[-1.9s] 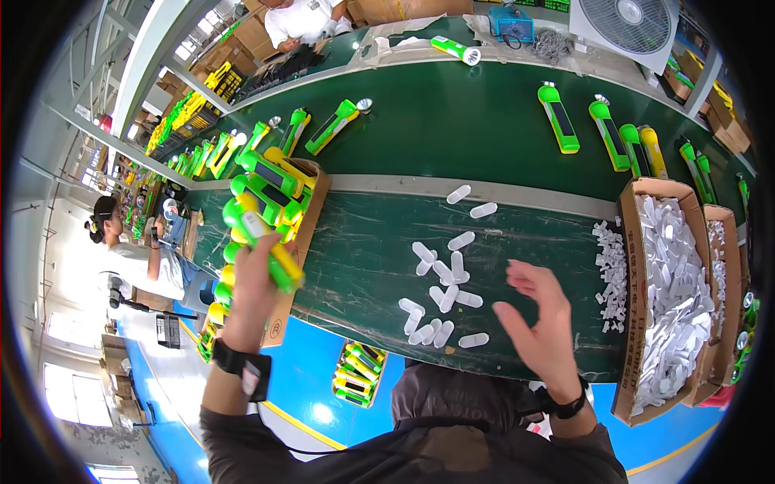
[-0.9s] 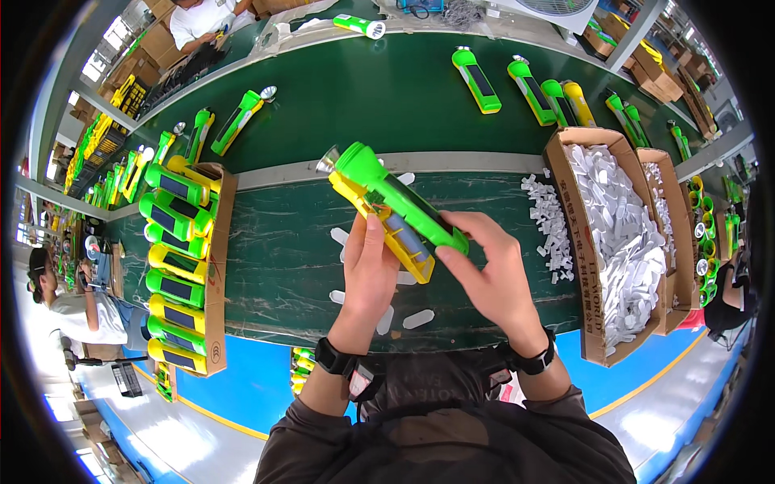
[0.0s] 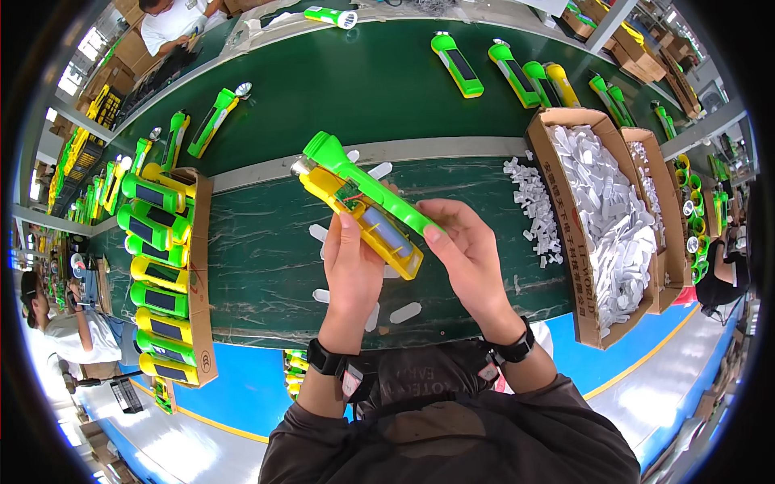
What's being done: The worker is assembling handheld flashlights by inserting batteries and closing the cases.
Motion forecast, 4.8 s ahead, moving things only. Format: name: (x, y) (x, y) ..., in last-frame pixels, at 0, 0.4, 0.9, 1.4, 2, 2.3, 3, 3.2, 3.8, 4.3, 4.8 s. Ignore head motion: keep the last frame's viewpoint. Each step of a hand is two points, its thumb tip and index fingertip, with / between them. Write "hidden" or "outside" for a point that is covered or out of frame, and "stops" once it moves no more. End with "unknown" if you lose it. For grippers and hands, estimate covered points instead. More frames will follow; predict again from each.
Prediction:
green and yellow flashlight: (363, 203) (366, 204) (364, 209) (289, 255) (302, 259) (342, 238) (344, 214) (338, 217) (342, 220) (354, 228) (356, 234)
white oval plastic cover: (380, 171) (380, 171) (380, 171) (380, 171) (357, 169) (343, 211) (332, 231) (327, 238) (318, 253) (325, 229) hidden
left hand: (341, 210)/(366, 184) (339, 211)/(361, 181) (343, 219)/(361, 190) (308, 261)/(289, 226) (321, 265)/(308, 241) (367, 235)/(355, 224) (391, 228)/(352, 207) (389, 227)/(348, 203) (367, 236)/(350, 213) (337, 224)/(353, 207) (326, 228)/(371, 216)
right hand: (426, 231)/(420, 207) (428, 237)/(420, 217) (415, 253)/(409, 228) (397, 189)/(388, 173) (377, 169)/(367, 156) (364, 211)/(347, 185) (353, 230)/(361, 224) (351, 235)/(359, 229) (359, 252)/(363, 241) (389, 270)/(387, 231) (377, 279)/(388, 244)

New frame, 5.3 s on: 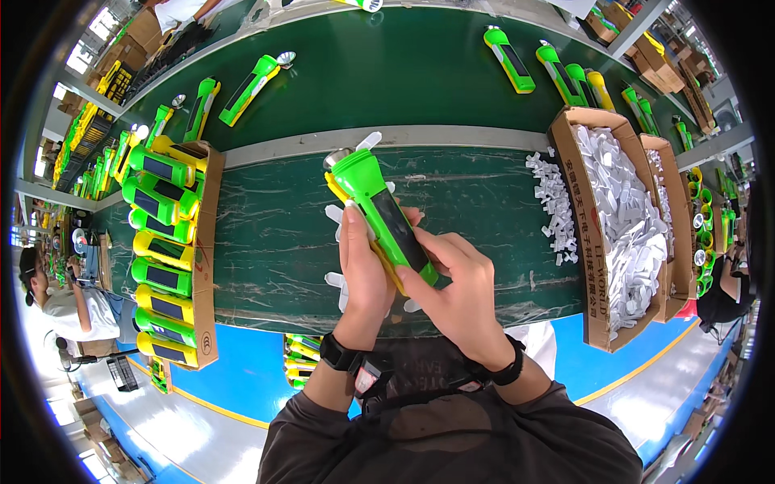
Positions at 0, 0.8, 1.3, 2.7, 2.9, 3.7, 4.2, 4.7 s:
green and yellow flashlight: (381, 221) (400, 242) (417, 246) (407, 213) (404, 211) (405, 142) (483, 63) (496, 65)
green and yellow flashlight: (150, 202) (150, 202) (150, 202) (150, 202) (150, 202) (150, 202) (151, 191) (175, 175)
left hand: (344, 208)/(392, 197) (334, 192)/(391, 183) (394, 231)/(408, 206) (420, 238)/(384, 188) (417, 236)/(383, 187) (302, 140)/(271, 139) (174, 187)/(143, 208) (199, 174)/(185, 176)
right hand: (405, 270)/(419, 236) (414, 305)/(424, 264) (499, 249)/(511, 239) (409, 216)/(409, 213) (408, 209)/(412, 191) (446, 166)/(433, 143) (488, 91)/(502, 65) (392, 204)/(402, 147)

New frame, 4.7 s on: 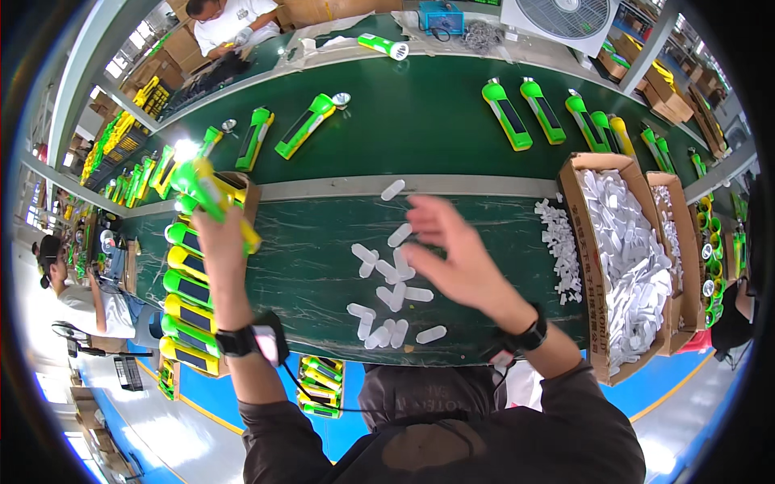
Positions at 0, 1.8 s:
green and yellow flashlight: (216, 203) (418, 245)
left hand: (237, 205)/(223, 204) (402, 249)/(420, 230)
right hand: (408, 247)/(419, 197) (457, 285)/(452, 261)

